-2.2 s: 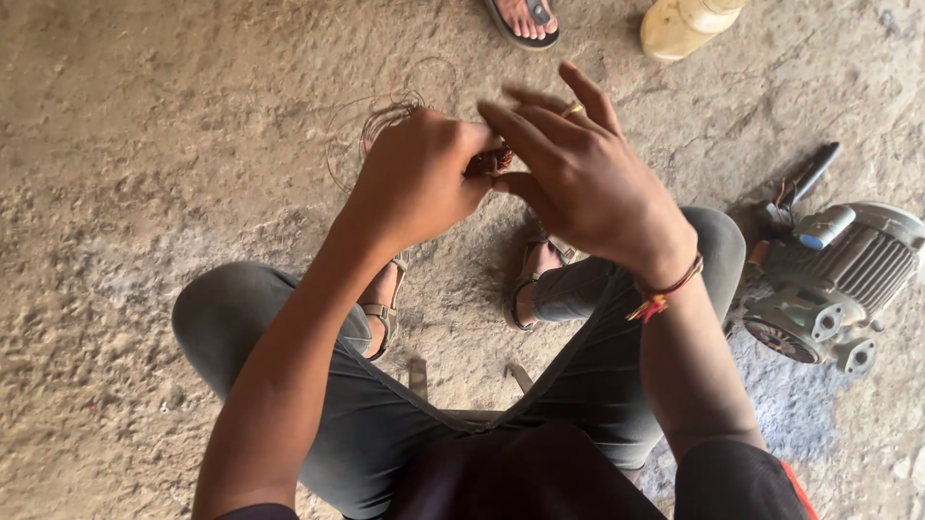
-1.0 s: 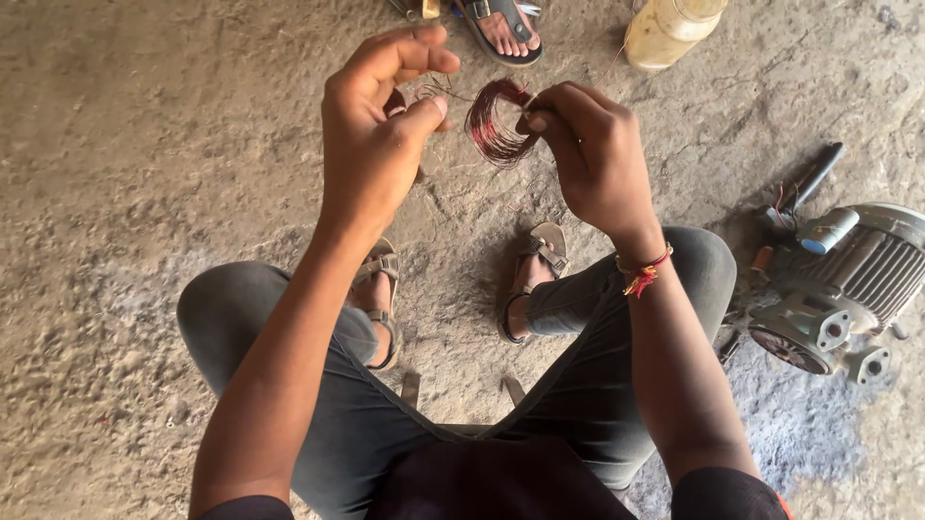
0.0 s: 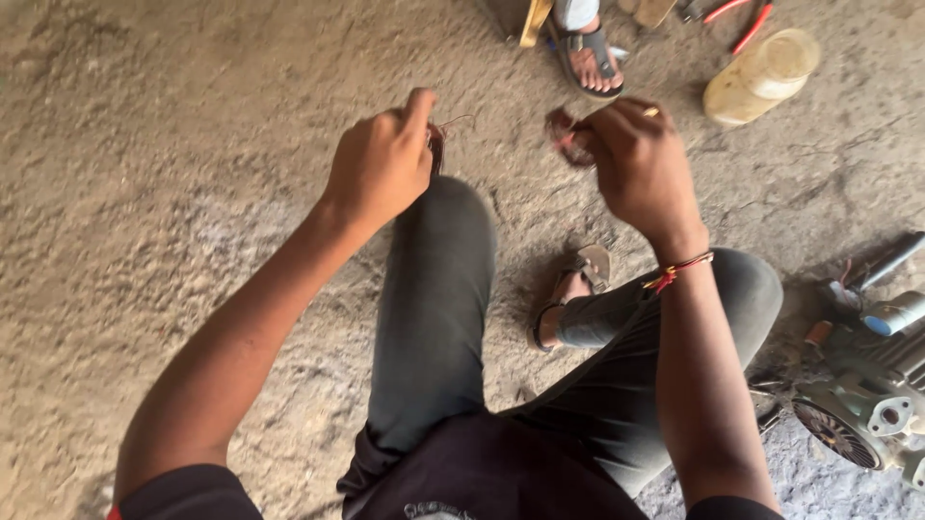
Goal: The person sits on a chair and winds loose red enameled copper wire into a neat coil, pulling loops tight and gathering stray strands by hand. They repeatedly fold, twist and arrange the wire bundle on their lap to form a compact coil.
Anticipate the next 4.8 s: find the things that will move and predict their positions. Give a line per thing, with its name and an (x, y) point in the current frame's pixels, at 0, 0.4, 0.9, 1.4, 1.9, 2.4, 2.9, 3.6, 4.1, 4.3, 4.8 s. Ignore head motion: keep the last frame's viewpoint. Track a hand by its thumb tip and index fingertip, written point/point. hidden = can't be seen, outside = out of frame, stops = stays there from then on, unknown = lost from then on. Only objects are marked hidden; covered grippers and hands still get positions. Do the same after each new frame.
red copper wire coil: (569, 136) (581, 54) outside outside outside outside (623, 21) (611, 19) (612, 30) (617, 27) (610, 43)
red copper wire coil: (435, 147) (526, 117) (551, 0) outside outside outside hidden hidden hidden hidden hidden
left hand: (416, 138)/(424, 100) (516, 66)/(524, 47) (618, 22)/(614, 8) outside outside outside outside outside/(605, 18) (618, 17)/(615, 32) (614, 18)/(613, 28) (612, 21)/(610, 39)
right hand: (583, 135)/(586, 133) (605, 52)/(605, 48) (639, 14)/(613, 15) outside/(640, 11) outside/(691, 11) outside/(664, 0) outside/(633, 2) (632, 4)/(619, 25) (617, 35)/(617, 32) (624, 33)/(623, 29) (636, 30)/(626, 31)

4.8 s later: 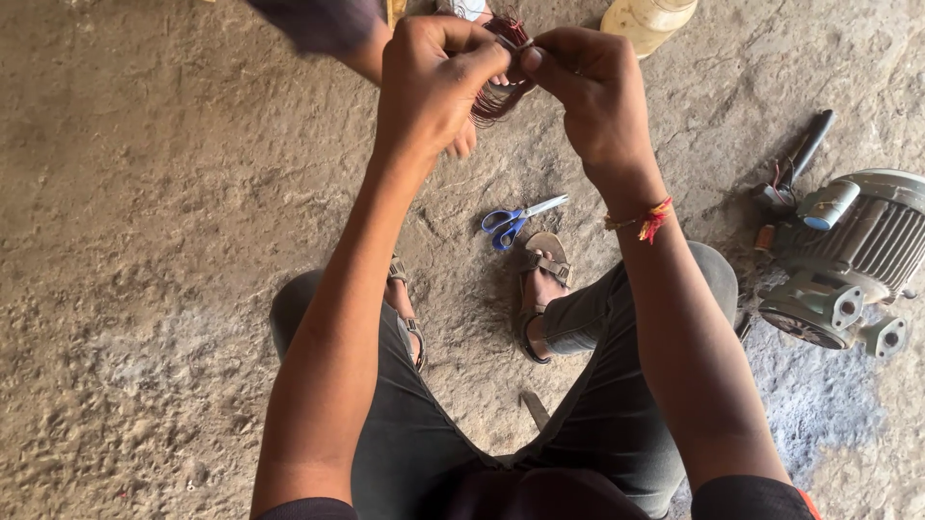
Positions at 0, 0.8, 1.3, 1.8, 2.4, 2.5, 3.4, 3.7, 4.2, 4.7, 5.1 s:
red copper wire coil: (502, 75) (517, 100) (520, 97) (520, 96) (525, 95) (526, 98) (531, 117) stops
red copper wire coil: hidden hidden hidden hidden (457, 49) (456, 50) hidden hidden hidden hidden (477, 148)
left hand: (496, 52)/(500, 67) (508, 77)/(506, 93) (510, 75)/(505, 91) (504, 77)/(510, 79) (507, 82)/(513, 88) (508, 81)/(513, 88) (509, 89)/(509, 104) (509, 98)/(505, 115) (511, 100)/(511, 111) (508, 102)/(509, 108) (504, 99)/(504, 118)
right hand: (528, 56)/(515, 54) (538, 78)/(539, 73) (542, 73)/(540, 65) (549, 68)/(544, 61) (555, 69)/(549, 59) (555, 71)/(550, 60) (557, 79)/(552, 75) (556, 82)/(548, 75) (554, 83)/(547, 80) stops

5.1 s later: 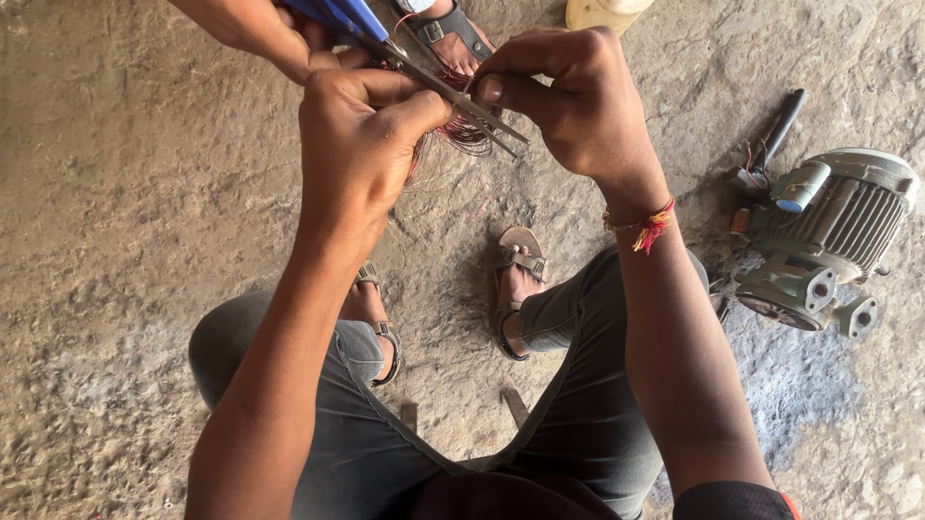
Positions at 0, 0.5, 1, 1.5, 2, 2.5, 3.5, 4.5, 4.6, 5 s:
red copper wire coil: (465, 118) (515, 81) (505, 88) (457, 77) (482, 61) (517, 63) (441, 113) (454, 108) (457, 107) (482, 90)
red copper wire coil: (415, 156) (378, 94) (382, 83) (386, 72) (355, 64) (404, 149) (429, 201) (387, 172) (383, 170) (362, 170)
left hand: (440, 102)/(441, 123) (425, 137)/(428, 139) (439, 138)/(442, 137) (461, 86)/(456, 77) (426, 85)/(434, 91) (443, 149)/(453, 142) (449, 110)/(476, 101) (384, 93)/(408, 121) (379, 92)/(404, 117) (337, 87)/(363, 124)
right hand: (487, 83)/(482, 76) (558, 47)/(546, 55) (549, 54)/(534, 56) (486, 84)/(483, 67) (516, 58)/(515, 48) (555, 44)/(548, 41) (462, 108)/(456, 95) (484, 96)/(486, 95) (484, 95)/(486, 93) (512, 80)/(511, 83)

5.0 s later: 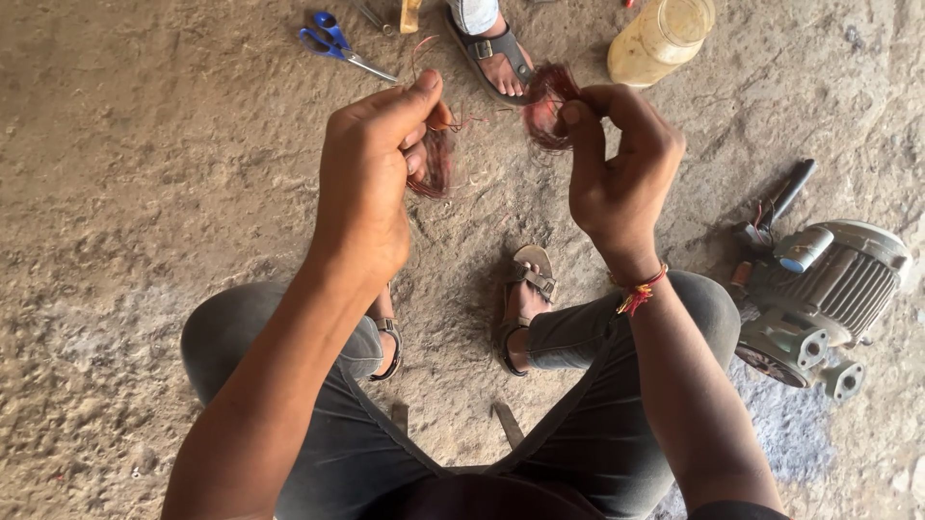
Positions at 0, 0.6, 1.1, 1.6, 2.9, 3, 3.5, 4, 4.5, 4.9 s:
red copper wire coil: (551, 107) (521, 114) (540, 111) (622, 97) (573, 110) (560, 112) (503, 122) (485, 101) (426, 91) (424, 105)
red copper wire coil: (432, 162) (441, 176) (460, 153) (326, 204) (310, 177) (323, 164) (391, 190) (473, 181) (424, 156) (415, 172)
left hand: (427, 81)/(442, 119) (461, 102)/(466, 146) (510, 187)/(491, 218) (368, 147)/(365, 171) (303, 122)/(300, 114) (317, 126)/(312, 100) (407, 145)/(392, 99) (483, 96)/(500, 116) (428, 76)/(446, 89) (427, 93)/(437, 104)
right hand: (581, 102)/(579, 105) (561, 100)/(540, 99) (576, 90)/(561, 87) (721, 54)/(712, 74) (596, 87)/(588, 79) (577, 92)/(571, 81) (504, 116)/(498, 111) (485, 130)/(484, 109) (502, 111)/(495, 47) (478, 85)/(488, 84)

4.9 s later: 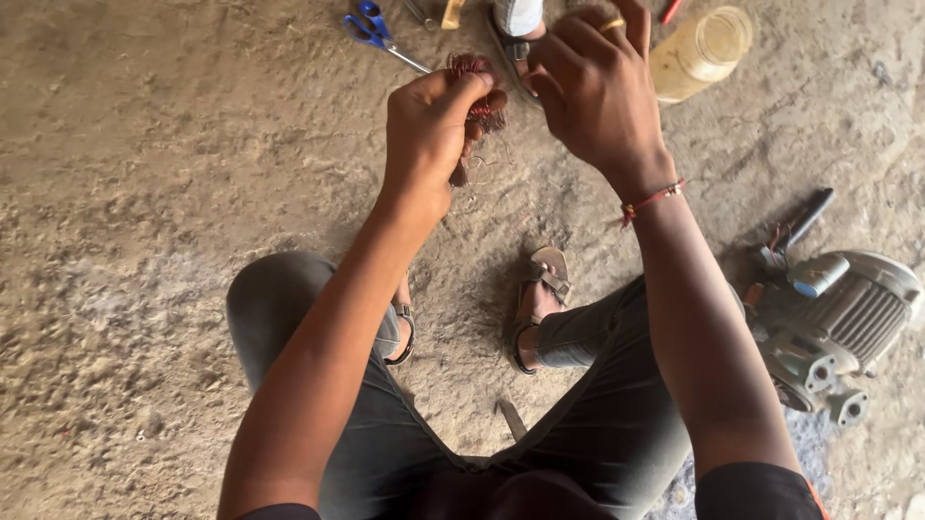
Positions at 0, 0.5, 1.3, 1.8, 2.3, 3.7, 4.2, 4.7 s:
red copper wire coil: (480, 92) (469, 107) (603, 19) outside outside (523, 62) (529, 75) (543, 108)
red copper wire coil: (462, 156) (437, 155) hidden hidden outside (495, 107) (488, 124) (497, 146)
left hand: (485, 81)/(492, 92) (454, 87)/(466, 100) (615, 17)/(625, 31) (677, 1)/(664, 12) outside/(624, 12) (497, 23)/(499, 43) (527, 57)/(529, 72) (546, 81)/(546, 108)
right hand: (532, 78)/(543, 77) (581, 85)/(595, 73) (682, 8)/outside (709, 5)/outside (743, 29)/(749, 3) (735, 85)/(727, 88) (653, 93)/(656, 77) (624, 86)/(589, 92)

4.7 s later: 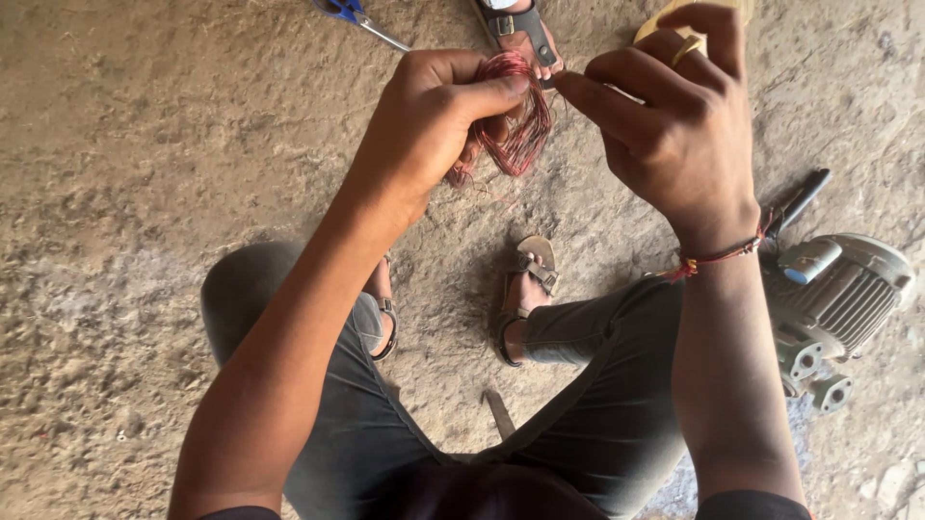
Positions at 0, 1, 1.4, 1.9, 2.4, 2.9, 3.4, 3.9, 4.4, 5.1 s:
red copper wire coil: (515, 113) (512, 73) (493, 35) (492, 50) (498, 95) (493, 76) (406, 45) (415, 81) (492, 55) (562, 60)
red copper wire coil: (464, 156) (478, 139) (481, 145) (484, 151) (486, 156) (467, 145) (432, 129) (398, 112) (454, 108) (540, 102)
left hand: (517, 82)/(518, 112) (513, 45)/(529, 52) (503, 31)/(516, 46) (496, 43)/(502, 73) (497, 56)/(510, 68) (494, 75)/(494, 89) (443, 79)/(440, 68) (443, 117)/(436, 68) (383, 71)/(386, 34) (236, 113)/(257, 107)
right hand: (605, 87)/(565, 95) (534, 71)/(539, 49) (503, 75)/(497, 51) (483, 97)/(474, 74) (514, 90)/(504, 71) (583, 71)/outside (500, 90)/(515, 67) (443, 130)/(447, 99) (488, 72)/(483, 64) (595, 44)/(575, 9)

